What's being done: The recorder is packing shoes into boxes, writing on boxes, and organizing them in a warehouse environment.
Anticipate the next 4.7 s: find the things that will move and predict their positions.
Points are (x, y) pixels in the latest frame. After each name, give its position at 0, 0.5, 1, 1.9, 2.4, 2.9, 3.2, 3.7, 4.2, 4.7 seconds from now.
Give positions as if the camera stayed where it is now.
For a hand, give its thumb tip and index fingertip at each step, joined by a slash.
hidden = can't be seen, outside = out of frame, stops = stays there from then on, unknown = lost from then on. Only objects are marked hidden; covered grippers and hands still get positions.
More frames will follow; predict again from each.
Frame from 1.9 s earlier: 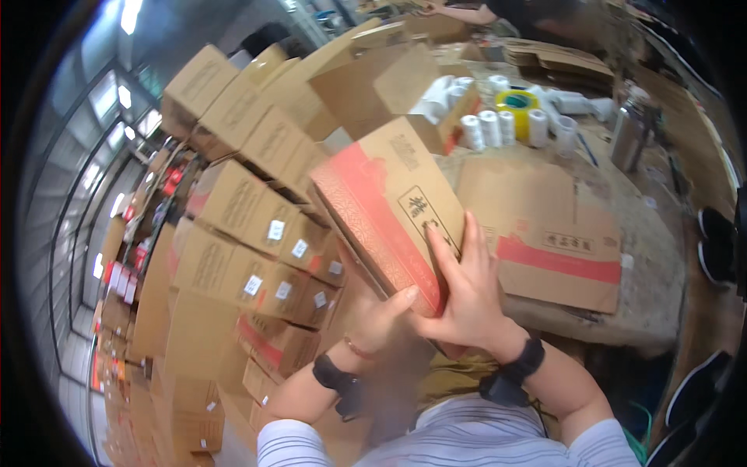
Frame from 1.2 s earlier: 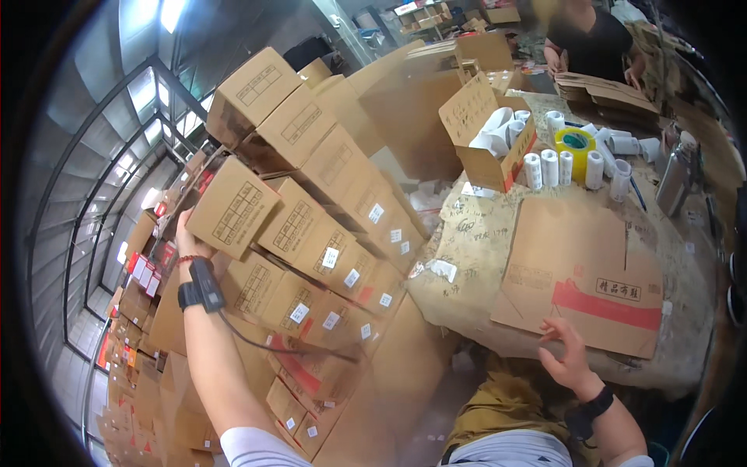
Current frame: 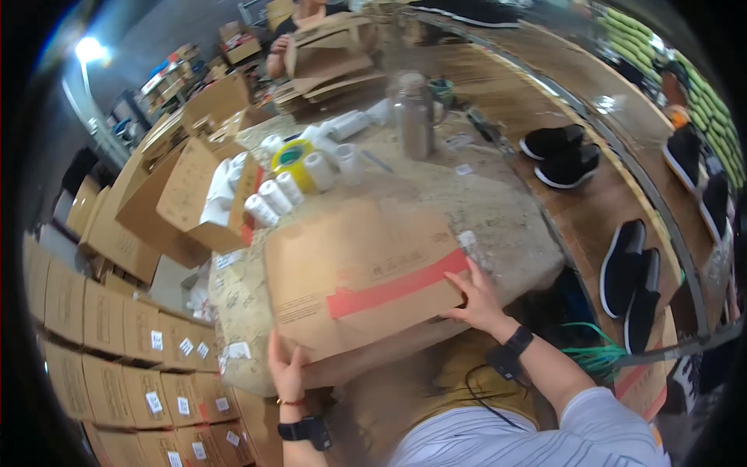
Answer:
brown shoebox with red stripe: (364, 278) (355, 261) (364, 288) (362, 262) (372, 279) (374, 258) (393, 260) (415, 249) (431, 246) (416, 246)
black cloth shoe with white sole: (621, 266) (621, 266) (621, 266) (621, 266) (621, 266) (621, 266) (609, 257) (593, 227) (585, 234) (586, 231)
black cloth shoe with white sole: (642, 301) (642, 301) (642, 301) (642, 301) (642, 301) (642, 301) (636, 307) (626, 283) stops
left hand: (297, 354)/(274, 331) (267, 351)/(245, 334) (260, 339)/(244, 326) (283, 280)/(256, 242) (280, 285)/(265, 259) (318, 282)/(307, 252) (327, 270)/(313, 249) (329, 267)/(315, 242) stops
right hand: (442, 314)/(448, 271) (436, 304)/(436, 261) (438, 305)/(421, 286) (413, 195)/(418, 175) (388, 256)/(392, 205) (575, 252)/(595, 239) (612, 262)/(619, 271) (604, 231)/(605, 238) (598, 232)/(602, 239) (597, 235)/(603, 241)

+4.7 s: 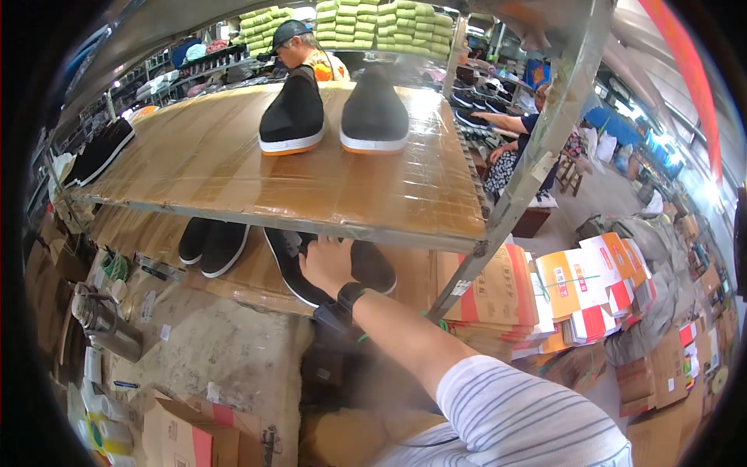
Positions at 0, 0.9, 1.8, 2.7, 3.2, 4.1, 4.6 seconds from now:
brown shoebox with red stripe: (193, 437) (190, 462) (191, 463) outside outside (188, 466) outside
black cloth shoe with white sole: (292, 264) (293, 257) (295, 252) (299, 252) (295, 253) (300, 252) (249, 288)
black cloth shoe with white sole: (368, 266) (359, 255) (349, 245) (355, 248) (356, 250) (356, 244) (238, 348)
right hand: (304, 256)/(316, 252) (309, 251)/(321, 249) (308, 246)/(323, 245) (313, 249)/(326, 245) (309, 247)/(324, 245) (312, 243)/(325, 242) (261, 300)/(256, 320)

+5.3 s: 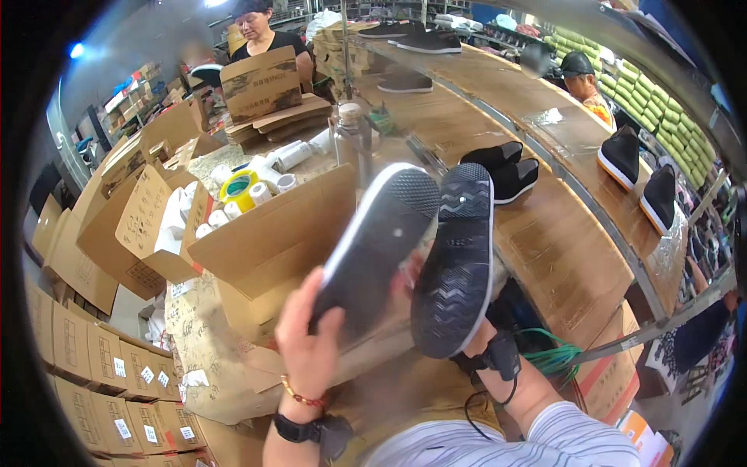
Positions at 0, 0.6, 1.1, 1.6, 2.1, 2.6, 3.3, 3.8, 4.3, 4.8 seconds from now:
brown shoebox with red stripe: (286, 269) (277, 282) (297, 266) (309, 286) (310, 280) (301, 279) (270, 330) (246, 432) (253, 437) (249, 414)
black cloth shoe with white sole: (455, 263) (377, 194) (315, 271) hidden hidden hidden hidden hidden hidden hidden
black cloth shoe with white sole: (373, 245) (289, 307) hidden hidden hidden hidden hidden hidden hidden hidden
left hand: (331, 310)/(319, 273) (206, 301)/(204, 289) (273, 294)/(237, 270) (279, 333)/(269, 277) (304, 336)/(282, 283) (287, 334)/(219, 325) (324, 416)/(246, 363) (284, 446)/(210, 444) outside/(231, 463) (298, 464)/(232, 444)
right hand: (458, 268)/(434, 257) (355, 236)/(344, 220) (382, 220)/(381, 214) (364, 285)/(328, 240) (348, 274)/(330, 240) (414, 268)/(392, 261) (365, 358)/(349, 310) (309, 443)/(266, 383) (314, 459)/(259, 407) (301, 441)/(246, 385)

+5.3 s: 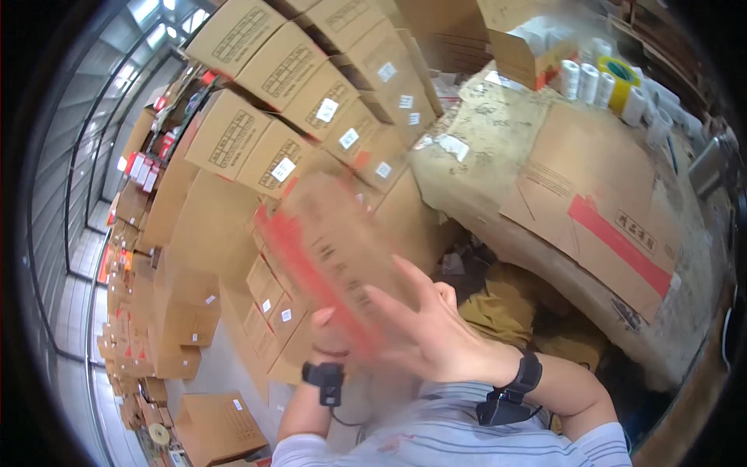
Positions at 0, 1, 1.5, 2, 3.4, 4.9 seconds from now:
brown shoebox with red stripe: (333, 266) (272, 233) stops
white label roll: (603, 90) (603, 90) (603, 90) (603, 90) (515, 274) (511, 277)
left hand: (327, 310)/(348, 271) (242, 280)/(218, 232) (192, 210)/(205, 205) (469, 306)/(487, 282) (505, 290)/(508, 251) (495, 270)/(498, 255)
right hand: (394, 349)/(376, 291) (439, 313)/(444, 314) (516, 290)/(515, 286) (604, 166)/(603, 148) (514, 271)/(518, 259) (524, 277)/(519, 274)

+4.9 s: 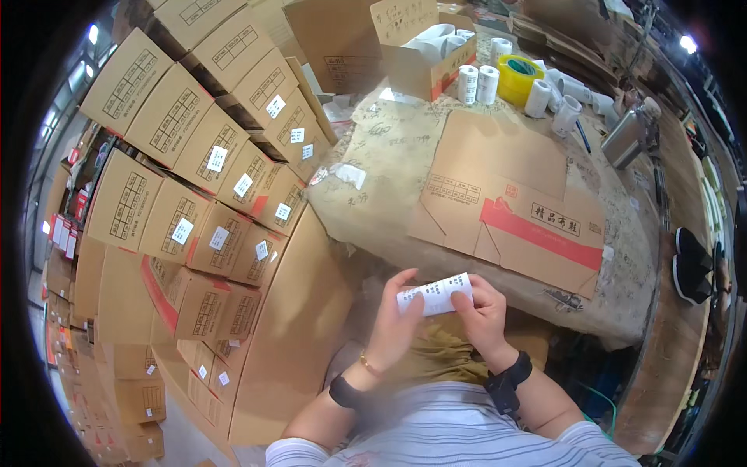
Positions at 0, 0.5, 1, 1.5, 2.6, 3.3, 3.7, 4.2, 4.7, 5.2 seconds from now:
white label roll: (437, 295) (431, 293) (409, 296) (407, 298) (366, 310) (396, 283) (386, 297) (399, 283) (465, 230) (520, 100)
small white sticker label: hidden hidden (362, 319) (209, 312) stops
small white sticker label: hidden hidden hidden hidden hidden (270, 311) (243, 309) stops
left hand: (418, 297)/(418, 280) (411, 293)/(415, 283) (358, 319)/(342, 319) (235, 324)/(216, 315) (362, 318)/(360, 304) (284, 320)/(268, 322) (262, 323)/(247, 315) (347, 291)/(334, 263) (438, 229)/(436, 203) (426, 200)/(415, 166)
right hand: (450, 297)/(444, 294) (445, 304)/(439, 295) (427, 297)/(419, 297) (423, 298)/(415, 297) (385, 316)/(380, 310) (411, 286)/(404, 290) (403, 298)/(395, 300) (417, 286)/(408, 288) (488, 239)/(480, 232) (526, 104)/(529, 104)

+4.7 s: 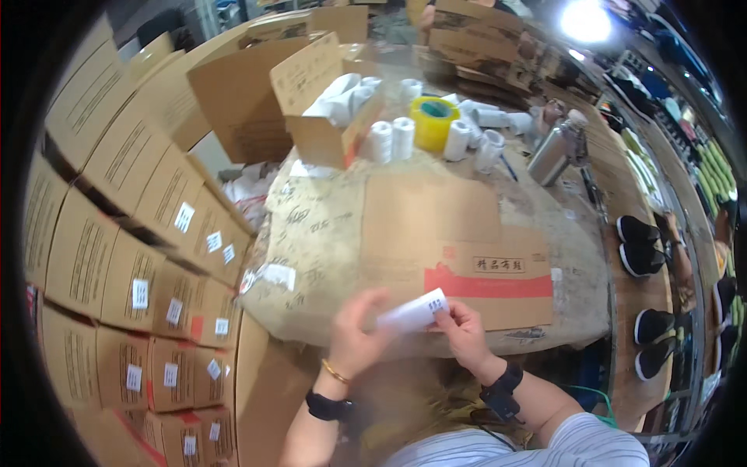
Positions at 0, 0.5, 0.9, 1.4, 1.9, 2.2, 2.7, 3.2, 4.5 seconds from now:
brown shoebox with red stripe: (455, 251) (455, 251) (455, 251) (448, 260) (446, 254) (431, 261) (469, 224) (489, 204) (458, 220)
white label roll: (414, 312) (440, 148) (426, 138) (426, 138) (426, 138) (426, 138) (426, 138) (426, 138) hidden
left hand: (387, 317)/(377, 290) (363, 280)/(344, 247) (366, 284)/(347, 251) (359, 295)/(339, 264) (355, 314)/(336, 276) (380, 304)/(352, 267) (413, 193)/(399, 172) (454, 235)/(402, 165) (434, 250)/(438, 215)
right hand: (439, 310)/(428, 304) (448, 150)/(450, 149) (447, 170)/(446, 148) (519, 320)/(540, 284) (527, 323)/(547, 283) (524, 320)/(538, 281) (545, 228)/(535, 216) (577, 187)/(579, 173) (556, 279)/(558, 268)

